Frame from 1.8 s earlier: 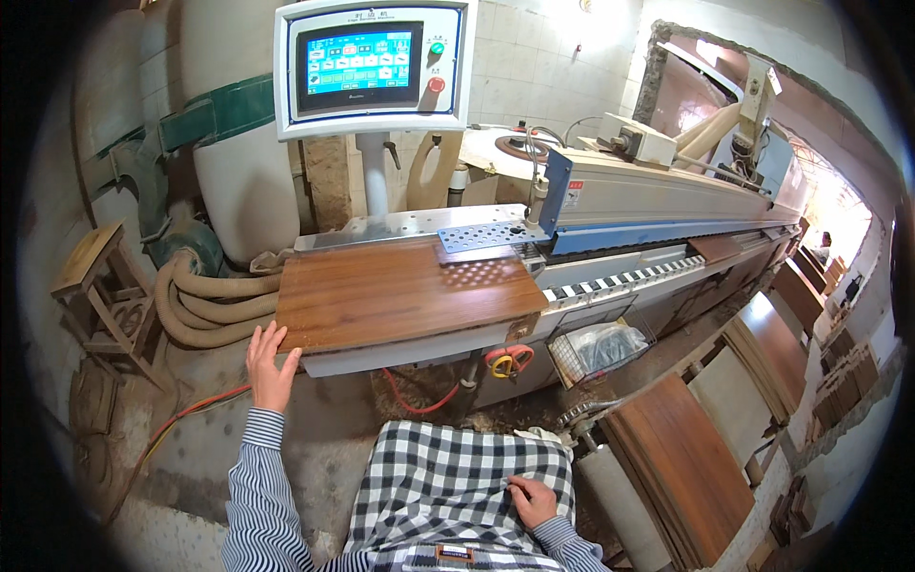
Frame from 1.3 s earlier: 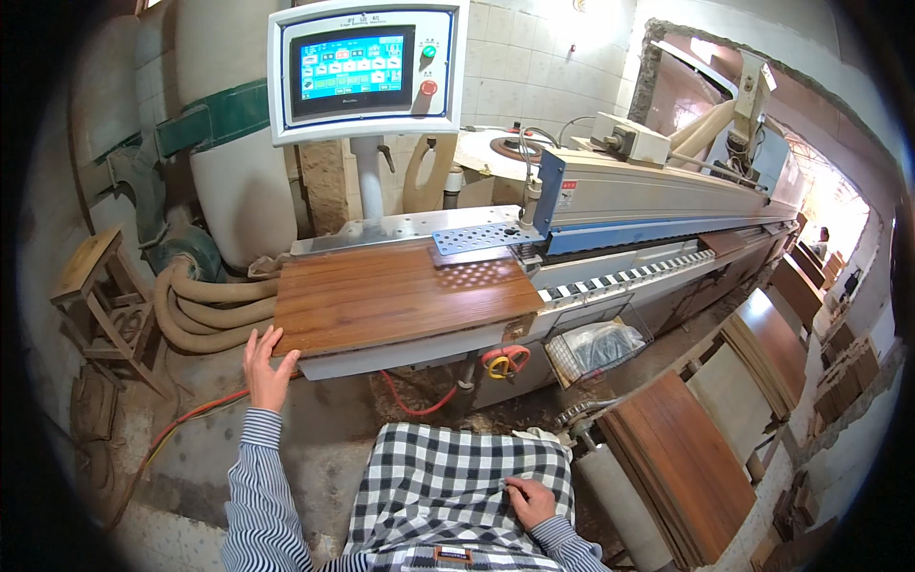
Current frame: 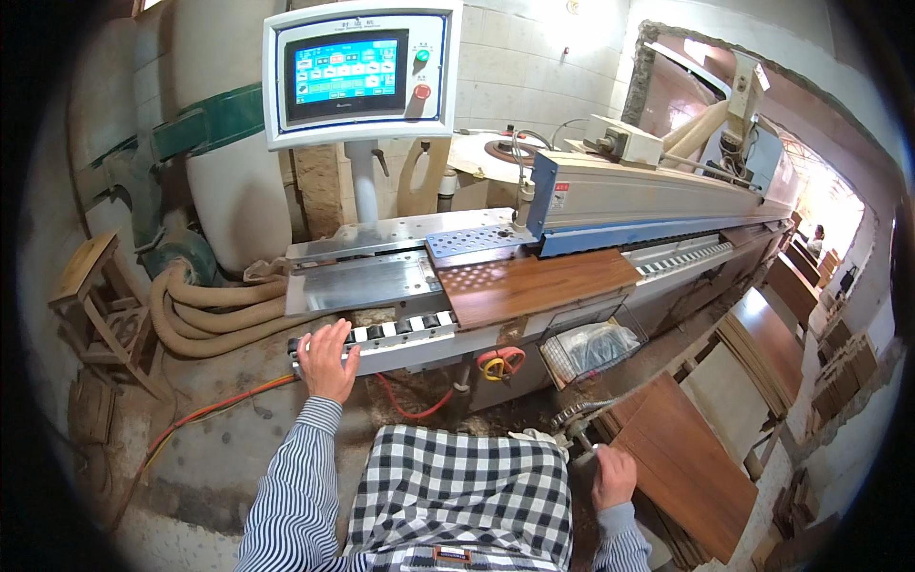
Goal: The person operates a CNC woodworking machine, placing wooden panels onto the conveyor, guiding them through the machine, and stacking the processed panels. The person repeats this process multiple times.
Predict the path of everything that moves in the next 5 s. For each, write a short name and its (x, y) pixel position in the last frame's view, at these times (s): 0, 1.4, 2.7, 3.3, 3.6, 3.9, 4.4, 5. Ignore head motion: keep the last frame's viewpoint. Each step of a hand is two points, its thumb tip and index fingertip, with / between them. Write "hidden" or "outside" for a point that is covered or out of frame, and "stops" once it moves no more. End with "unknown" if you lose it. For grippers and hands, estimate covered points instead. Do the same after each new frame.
brown wood-grain panel: (686, 460) (605, 414) (405, 294) (406, 295) (420, 294) (431, 294) (618, 270) (618, 270)
brown wood-grain panel: (629, 408) (629, 408) (629, 408) (629, 408) (629, 408) (629, 408) (684, 459) (685, 462)
left hand: (357, 349)/(347, 325) (400, 407)/(383, 362) (314, 356)/(291, 330) (287, 360)/(273, 337) (299, 357)/(281, 332) (319, 354)/(300, 330) (355, 348)/(346, 323) (356, 348)/(345, 324)
right hand: (602, 471)/(601, 454) (632, 481)/(629, 470) (521, 487)/(520, 479) (521, 486)/(519, 479) (520, 486)/(519, 479) (520, 486)/(519, 478) (603, 432)/(608, 410) (604, 468)/(609, 455)

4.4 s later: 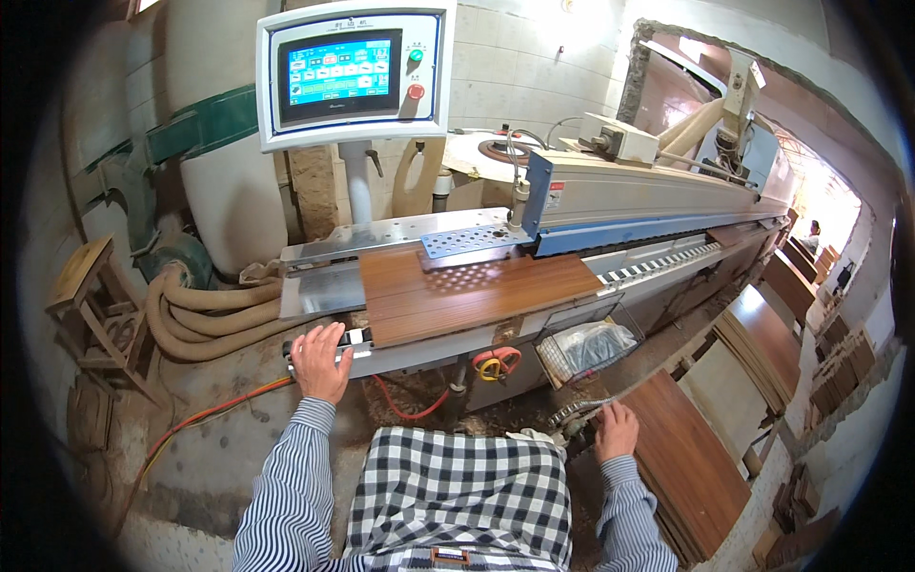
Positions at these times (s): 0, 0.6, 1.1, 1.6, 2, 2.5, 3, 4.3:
brown wood-grain panel: (682, 456) (683, 460) (675, 459) (657, 468) (577, 410) (408, 344) (388, 299) (409, 301)
right hand: (600, 431)/(604, 408) (602, 466)/(606, 454) (652, 488)/(638, 493) (671, 515)/(663, 509) (611, 473)/(605, 464) (452, 389)/(442, 389) (521, 472)/(517, 463) (518, 486)/(515, 478)

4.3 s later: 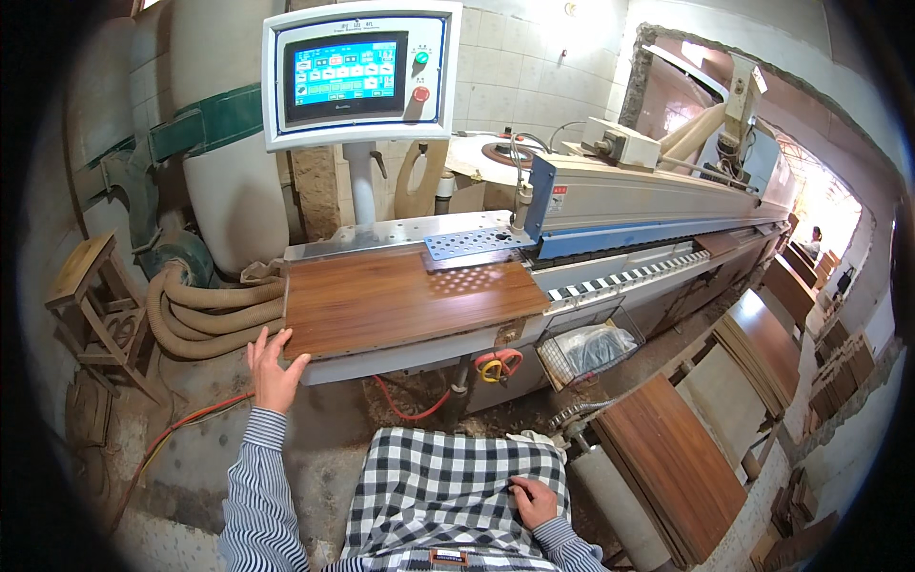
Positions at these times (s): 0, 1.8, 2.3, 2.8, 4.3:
brown wood-grain panel: (416, 300) (649, 261) stops
brown wood-grain panel: (676, 460) (680, 465) (658, 473) (622, 435) (400, 299)
left hand: (305, 358)/(286, 334) (349, 352)/(339, 329) (349, 352)/(339, 329) (379, 391)/(364, 351) (299, 360)/(274, 334)
right hand: (517, 487)/(515, 479) (653, 486)/(632, 492) (657, 515)/(646, 512) (644, 500)/(642, 491) (521, 488)/(518, 481)

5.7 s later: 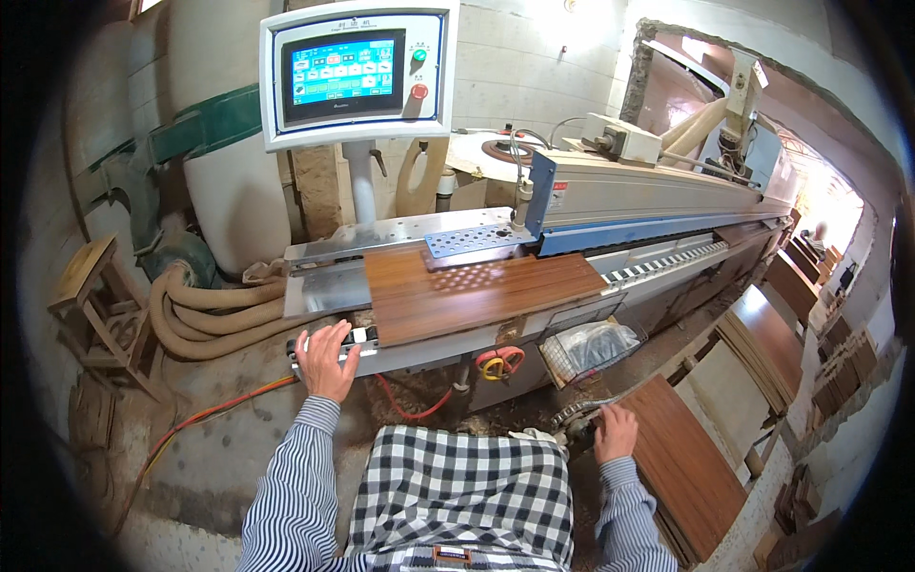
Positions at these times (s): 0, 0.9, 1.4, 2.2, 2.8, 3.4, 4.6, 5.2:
brown wood-grain panel: (679, 462) (681, 463) (661, 472) (568, 405) (369, 366) (375, 299) (451, 281) (665, 320)
left hand: (358, 350)/(347, 327) (354, 349)/(345, 329) (353, 349)/(346, 328) (435, 464)/(420, 409) (336, 436)/(303, 396) (317, 369)/(290, 339) (340, 349)/(314, 322) (354, 347)/(342, 326)
right hand: (601, 427)/(603, 410) (655, 492)/(637, 497) (651, 520)/(639, 519) (610, 464)/(607, 455) (462, 382)/(451, 374) (467, 390)/(452, 384) (538, 475)/(533, 470) (607, 429)/(610, 410)

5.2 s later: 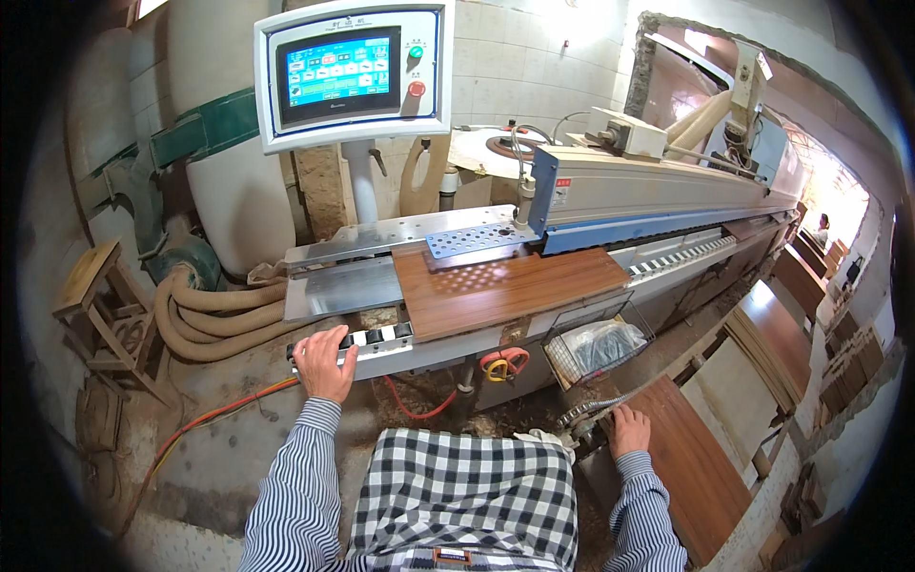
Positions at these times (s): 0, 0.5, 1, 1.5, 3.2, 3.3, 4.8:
brown wood-grain panel: (682, 463) (684, 465) (682, 467) (660, 475) (396, 290) (399, 288) (663, 255)
left hand: (355, 350)/(342, 330) (354, 350)/(342, 329) (359, 355)/(346, 325) (358, 354)/(345, 323) (313, 365)/(290, 337) (309, 365)/(286, 338) (392, 394)/(365, 356)
right hand: (613, 429)/(617, 410) (599, 487)/(605, 476) (665, 499)/(651, 504) (679, 524)/(671, 519) (526, 481)/(525, 472) stops

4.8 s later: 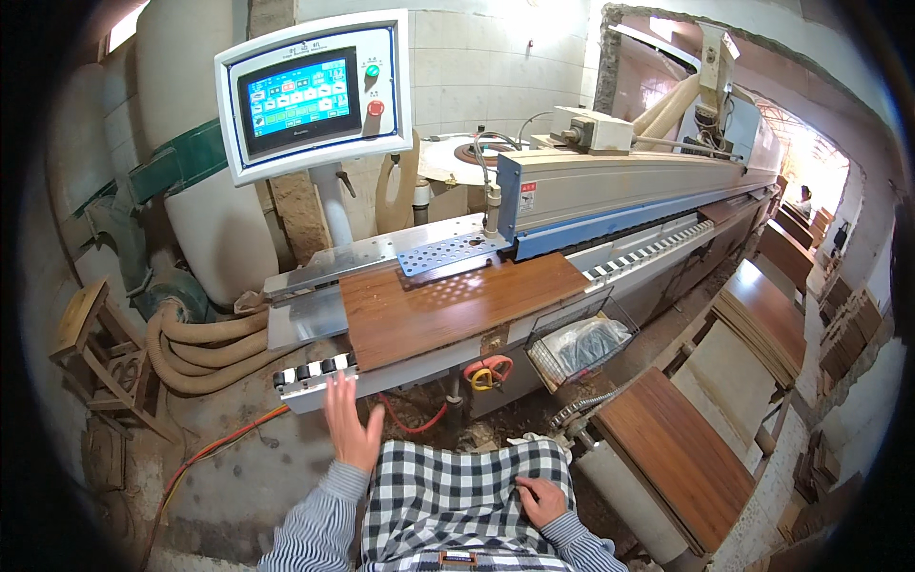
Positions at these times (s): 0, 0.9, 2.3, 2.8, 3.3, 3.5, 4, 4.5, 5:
brown wood-grain panel: (681, 453) (679, 450) (658, 462) (604, 427) (229, 415) (280, 380) (312, 327) (339, 323) (391, 313)
right hand: (523, 489)/(520, 482) (605, 429)/(602, 409) (679, 512)/(673, 506) (659, 481)/(652, 477) (453, 413)/(449, 411) (415, 387)/(412, 390) (395, 354)/(385, 368) (361, 364)/(348, 378) (434, 339)/(423, 354)

